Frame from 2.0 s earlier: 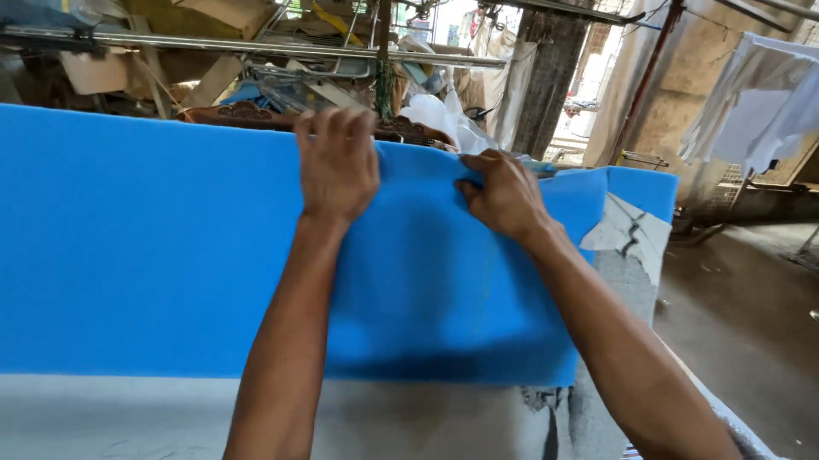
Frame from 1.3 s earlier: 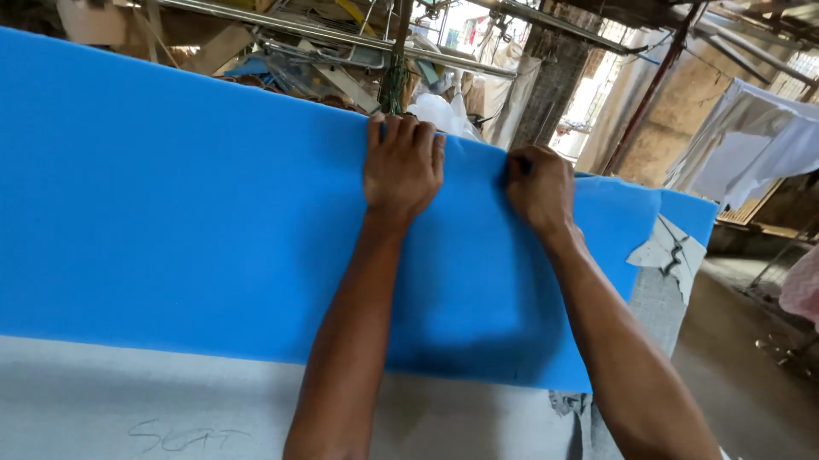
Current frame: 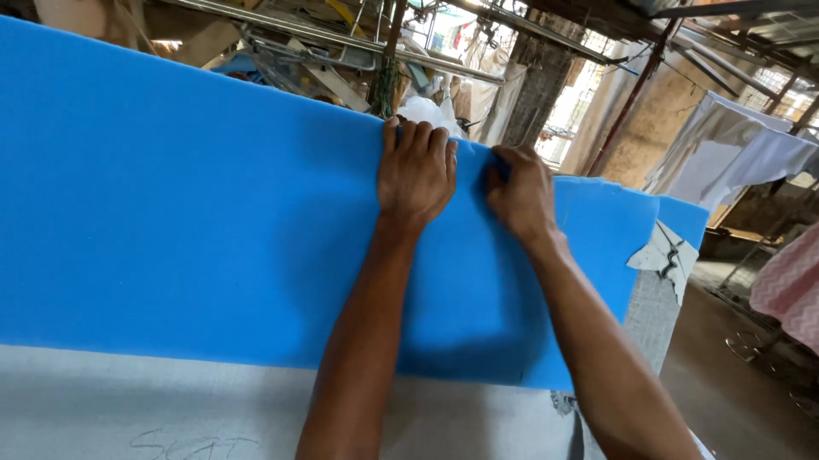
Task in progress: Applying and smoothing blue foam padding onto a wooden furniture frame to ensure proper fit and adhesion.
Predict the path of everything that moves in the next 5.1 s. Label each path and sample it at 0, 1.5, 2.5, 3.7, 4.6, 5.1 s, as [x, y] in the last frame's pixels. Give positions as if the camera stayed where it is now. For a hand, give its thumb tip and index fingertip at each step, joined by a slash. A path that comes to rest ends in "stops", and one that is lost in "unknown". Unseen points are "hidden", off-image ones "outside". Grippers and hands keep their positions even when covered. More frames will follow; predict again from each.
large blue foam sheet: [250, 230] [266, 226] [309, 236] [334, 242] [467, 269] [501, 270]
left hand: [458, 141]/[440, 141] [491, 167]/[475, 155] [515, 220]/[492, 219] [521, 218]/[495, 218] [628, 254]/[599, 253] [684, 286]/[640, 263]
right hand: [492, 168]/[490, 151] [512, 208]/[515, 198] [553, 229]/[556, 231] [567, 245]/[574, 233] [651, 248]/[644, 239] [678, 241]/[654, 264]

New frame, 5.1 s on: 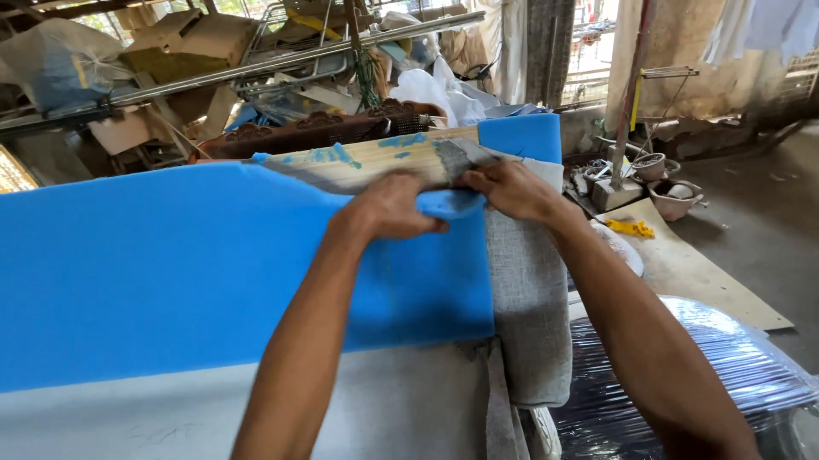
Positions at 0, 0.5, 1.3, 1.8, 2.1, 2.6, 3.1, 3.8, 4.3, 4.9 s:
large blue foam sheet: [224, 268] [212, 270] [186, 271] [188, 272] [191, 270] [199, 267] [212, 267] [222, 272] [222, 265] [229, 265]
left hand: [451, 220]/[436, 206] [450, 235]/[447, 210] [389, 208]/[381, 207] [400, 208]/[389, 202] [391, 210]/[383, 203] [412, 220]/[402, 215] [456, 229]/[425, 230] [457, 254]/[448, 254] [484, 256]/[450, 248] [485, 283]/[446, 264]
right hand: [461, 173]/[467, 199] [452, 199]/[467, 218] [425, 225]/[427, 222] [422, 213]/[425, 217] [415, 218]/[414, 219] [427, 218]/[427, 219] [448, 209]/[446, 212] [464, 245]/[455, 247] [472, 254]/[463, 261] [483, 279]/[476, 287]

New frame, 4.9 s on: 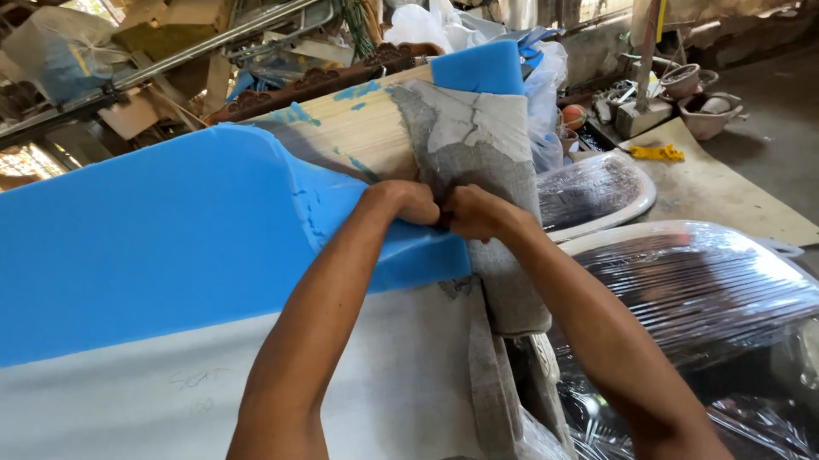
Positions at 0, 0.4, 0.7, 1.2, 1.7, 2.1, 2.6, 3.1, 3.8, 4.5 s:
large blue foam sheet: [211, 230] [205, 227] [207, 224] [203, 228] [206, 224] [200, 229] [172, 237] [119, 258] [137, 257] [134, 252]
left hand: [457, 225]/[425, 210] [445, 231]/[422, 219] [446, 233]/[428, 225] [447, 240]/[433, 232] [443, 254]/[436, 247] [441, 271]/[428, 268] [396, 238]/[383, 234] [298, 196]/[298, 191] [302, 171]/[300, 172] [294, 202]/[294, 181]
right hand: [454, 221]/[450, 229] [450, 235]/[449, 244] [456, 246]/[452, 256] [448, 243]/[443, 251] [454, 259]/[451, 260] [460, 262]/[442, 264] [466, 267]/[463, 274] [317, 196]/[324, 195] [286, 186]/[283, 176] [311, 195]/[306, 193]

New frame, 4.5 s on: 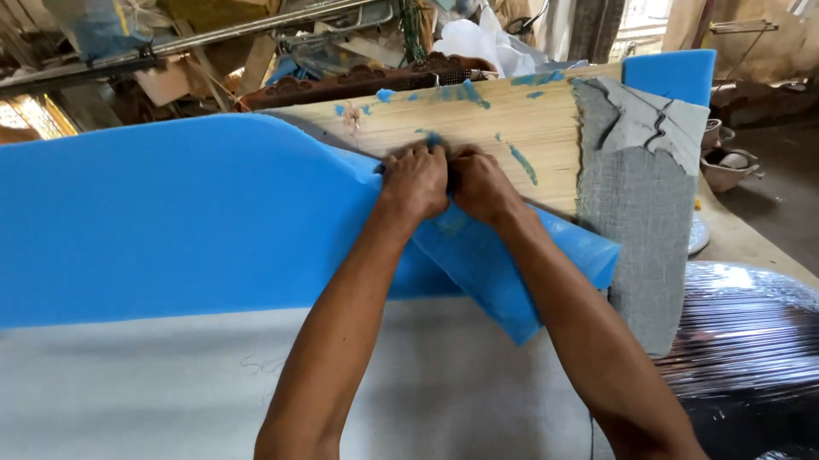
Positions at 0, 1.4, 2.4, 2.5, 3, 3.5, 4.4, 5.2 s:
large blue foam sheet: [256, 217] [271, 227] [276, 224] [280, 228] [294, 230] [287, 218] [288, 216] [270, 234]
left hand: [439, 187]/[434, 165] [468, 229]/[455, 224] [488, 235]/[475, 225] [489, 229]/[476, 213] [494, 244]/[480, 222] [503, 231]/[490, 219] [506, 256]/[480, 242] [515, 223]/[497, 229]
right hand: [453, 183]/[444, 180] [486, 223]/[493, 227] [498, 245]/[494, 239] [499, 242]/[497, 236] [502, 244]/[504, 238] [511, 250]/[501, 247] [515, 274]/[517, 264] [525, 270]/[518, 267]

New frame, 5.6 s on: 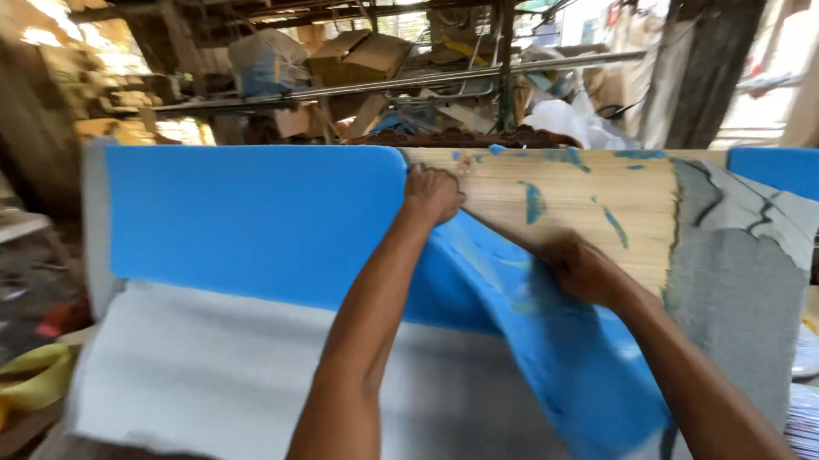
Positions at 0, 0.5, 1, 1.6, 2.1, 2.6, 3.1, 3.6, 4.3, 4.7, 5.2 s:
large blue foam sheet: [339, 230] [301, 228] [310, 228] [314, 227] [324, 233] [329, 230] [342, 237] [340, 237] [347, 237] [315, 229] [315, 232]
left hand: [463, 201]/[449, 195] [417, 195]/[414, 180] [403, 204]/[405, 202] [416, 201]/[411, 198] [427, 216]/[425, 216] [431, 228]/[428, 228] [452, 230]/[449, 228] [455, 238]/[448, 243] [475, 258]/[469, 250] [417, 200]/[415, 198] [331, 166]/[331, 163]
right hand: [542, 257]/[538, 256] [427, 219]/[430, 197] [419, 201]/[416, 193] [425, 215]/[425, 204] [428, 233]/[434, 219] [433, 238]/[443, 236] [455, 235]/[463, 240] [463, 230]/[474, 238] [437, 253]/[453, 257] [441, 232]/[449, 238] [344, 174]/[346, 174]

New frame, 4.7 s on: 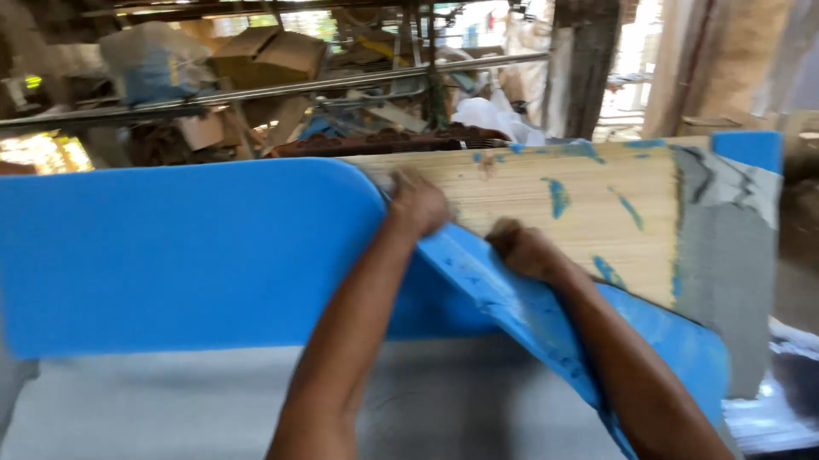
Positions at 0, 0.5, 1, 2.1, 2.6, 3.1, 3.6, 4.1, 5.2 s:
large blue foam sheet: [326, 253] [325, 256] [267, 255] [277, 260] [268, 264] [271, 270] [284, 304] [301, 290] [280, 295]
left hand: [443, 207]/[432, 204] [342, 176]/[336, 174] [281, 177]/[292, 166] [260, 190]/[257, 194] [256, 192]/[259, 198] [278, 208]/[274, 207] [289, 278]/[285, 240] [260, 228]/[258, 215] [233, 224]/[242, 228]
right hand: [484, 239]/[485, 244] [358, 185]/[355, 184] [296, 186]/[304, 164] [317, 188]/[328, 179] [288, 185]/[294, 179] [289, 204]/[299, 202] [303, 209]/[302, 206] [326, 230]/[332, 214] [263, 238]/[272, 233]

